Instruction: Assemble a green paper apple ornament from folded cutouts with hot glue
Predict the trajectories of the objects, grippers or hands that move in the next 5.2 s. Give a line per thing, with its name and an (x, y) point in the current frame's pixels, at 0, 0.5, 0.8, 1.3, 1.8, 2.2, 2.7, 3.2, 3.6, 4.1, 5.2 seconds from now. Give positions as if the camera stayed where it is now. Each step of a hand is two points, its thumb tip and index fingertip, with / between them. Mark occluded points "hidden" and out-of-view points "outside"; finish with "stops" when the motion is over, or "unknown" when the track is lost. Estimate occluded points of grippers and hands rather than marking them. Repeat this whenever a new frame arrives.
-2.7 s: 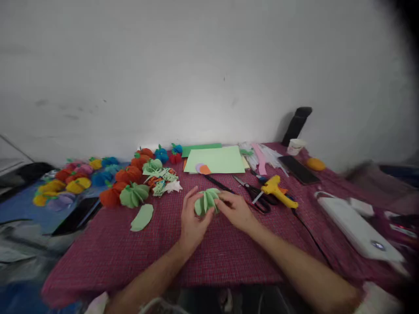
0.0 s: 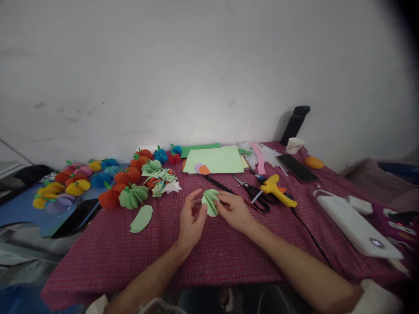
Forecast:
light green folded paper apple cutouts: (210, 202) (211, 205) (211, 204) (210, 201) (208, 202) (210, 201) (216, 208) (216, 220) (214, 222) (215, 221) (211, 228)
left hand: (204, 205)/(200, 192) (203, 205)/(204, 205) (205, 205)/(208, 206) (206, 205)/(201, 199) (207, 205)/(207, 197) (206, 203)/(201, 199) (209, 207)/(201, 193) (202, 217)/(200, 204) (215, 245)/(222, 231) (217, 260)/(222, 231) (219, 266)/(221, 234)
right hand: (216, 201)/(212, 208) (217, 199)/(210, 202) (218, 199)/(210, 198) (219, 196)/(212, 195) (216, 203)/(208, 199) (218, 201)/(213, 191) (214, 203)/(213, 198) (211, 210)/(209, 207) (212, 215)/(211, 210) (211, 212)/(213, 196) (201, 211)/(204, 193)

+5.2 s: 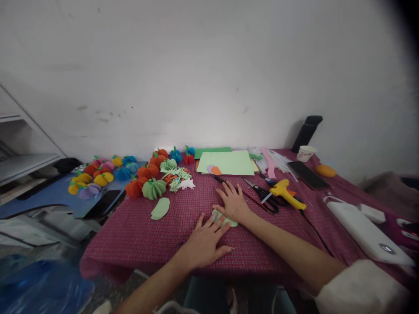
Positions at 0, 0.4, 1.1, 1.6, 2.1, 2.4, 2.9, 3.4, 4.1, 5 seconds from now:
left hand: (232, 251)/(233, 225) (219, 224)/(219, 211) (222, 217)/(215, 195) (219, 208)/(219, 212) (211, 210)/(209, 197) (216, 217)/(224, 209) (217, 215)/(225, 210) (212, 193)/(218, 188) (212, 194)/(217, 190) (212, 198)/(216, 194)
right hand: (215, 205)/(217, 190) (230, 198)/(230, 194) (229, 213)/(224, 204) (223, 205)/(219, 206) (218, 205)/(218, 209) (222, 206)/(220, 201) (225, 206)/(223, 206) (261, 150)/(261, 153) (251, 153)/(252, 152) (261, 151)/(262, 150)

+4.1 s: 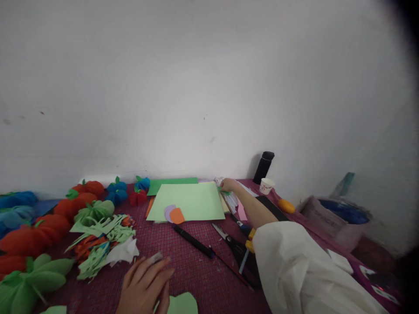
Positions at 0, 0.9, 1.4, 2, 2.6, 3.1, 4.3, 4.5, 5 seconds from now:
left hand: (163, 284)/(173, 272) (164, 284)/(172, 272) (165, 285)/(172, 271) (168, 288)/(174, 273) (172, 290)/(178, 277) (177, 295)/(180, 297) (171, 294)/(173, 298) (171, 294)/(170, 300) (171, 291)/(167, 304)
right hand: (219, 188)/(219, 186) (229, 186)/(229, 184) unknown

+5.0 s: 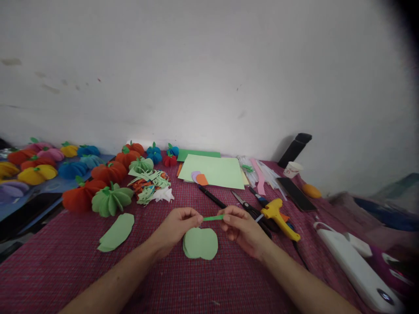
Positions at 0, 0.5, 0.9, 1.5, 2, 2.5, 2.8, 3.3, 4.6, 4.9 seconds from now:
small green paper stem strip: (212, 218) (207, 220) (214, 228) (213, 228) (212, 228) (211, 224) (208, 222) (211, 218) stops
left hand: (204, 217)/(200, 225) (207, 221)/(201, 227) (214, 225)/(209, 233) (216, 228)/(219, 228) (213, 232)/(208, 233) (211, 227)/(206, 228) (207, 227)/(209, 223) (207, 223)/(207, 227) (204, 218)/(203, 220) (207, 221)/(203, 222)
right hand: (224, 218)/(225, 218) (219, 227)/(218, 210) (214, 228)/(206, 225) (215, 229)/(203, 220) (218, 218)/(211, 221) (216, 219)/(213, 218) (216, 218)/(212, 218) (218, 215)/(217, 221) (219, 218)/(216, 221) (222, 212)/(218, 217)

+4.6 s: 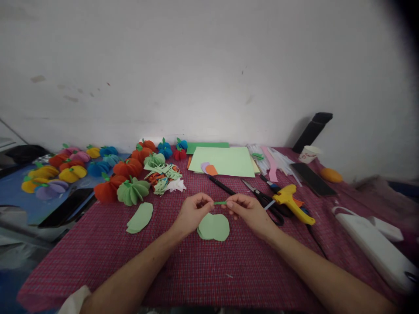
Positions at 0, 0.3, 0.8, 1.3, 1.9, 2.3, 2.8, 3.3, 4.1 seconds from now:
small green paper stem strip: (220, 203) (221, 202) (221, 207) (222, 202) (218, 201) (221, 201) (217, 201) (216, 206) (221, 213)
left hand: (214, 204)/(213, 206) (217, 205)/(213, 207) (214, 211)/(225, 206) (217, 205)/(213, 206) (209, 198)/(209, 193) (209, 202)/(212, 203) (206, 197)/(206, 192) (205, 198)/(207, 193) (219, 217)/(226, 210)
right hand: (228, 203)/(226, 206) (230, 198)/(227, 203) (232, 197)/(228, 203) (232, 197)/(230, 204) (231, 199)/(230, 205) (232, 198)/(229, 205) (229, 202)/(227, 209) (227, 208)/(226, 215) (222, 217)/(221, 217)

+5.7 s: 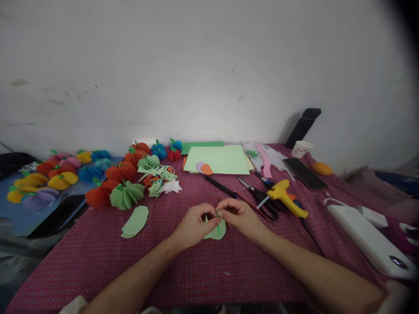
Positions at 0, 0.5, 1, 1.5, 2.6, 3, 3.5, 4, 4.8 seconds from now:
small green paper stem strip: (218, 221) (219, 205) (217, 203) (213, 207) (220, 202) (220, 202) (221, 202) (220, 203) (219, 209)
left hand: (219, 219)/(217, 224) (213, 211)/(213, 215) (209, 210)/(210, 213) (205, 209)/(205, 214) (115, 183)/(119, 186) (118, 184)/(118, 180) (116, 183)/(117, 184) (113, 179)/(115, 189) (208, 197)/(208, 192)
right hand: (218, 212)/(217, 213) (226, 197)/(225, 201) (226, 196)/(226, 200) (220, 201)/(223, 206) (221, 202)/(223, 207) (220, 201)/(223, 209) (220, 202)/(223, 210) (220, 203)/(223, 210) (225, 205)/(221, 206)

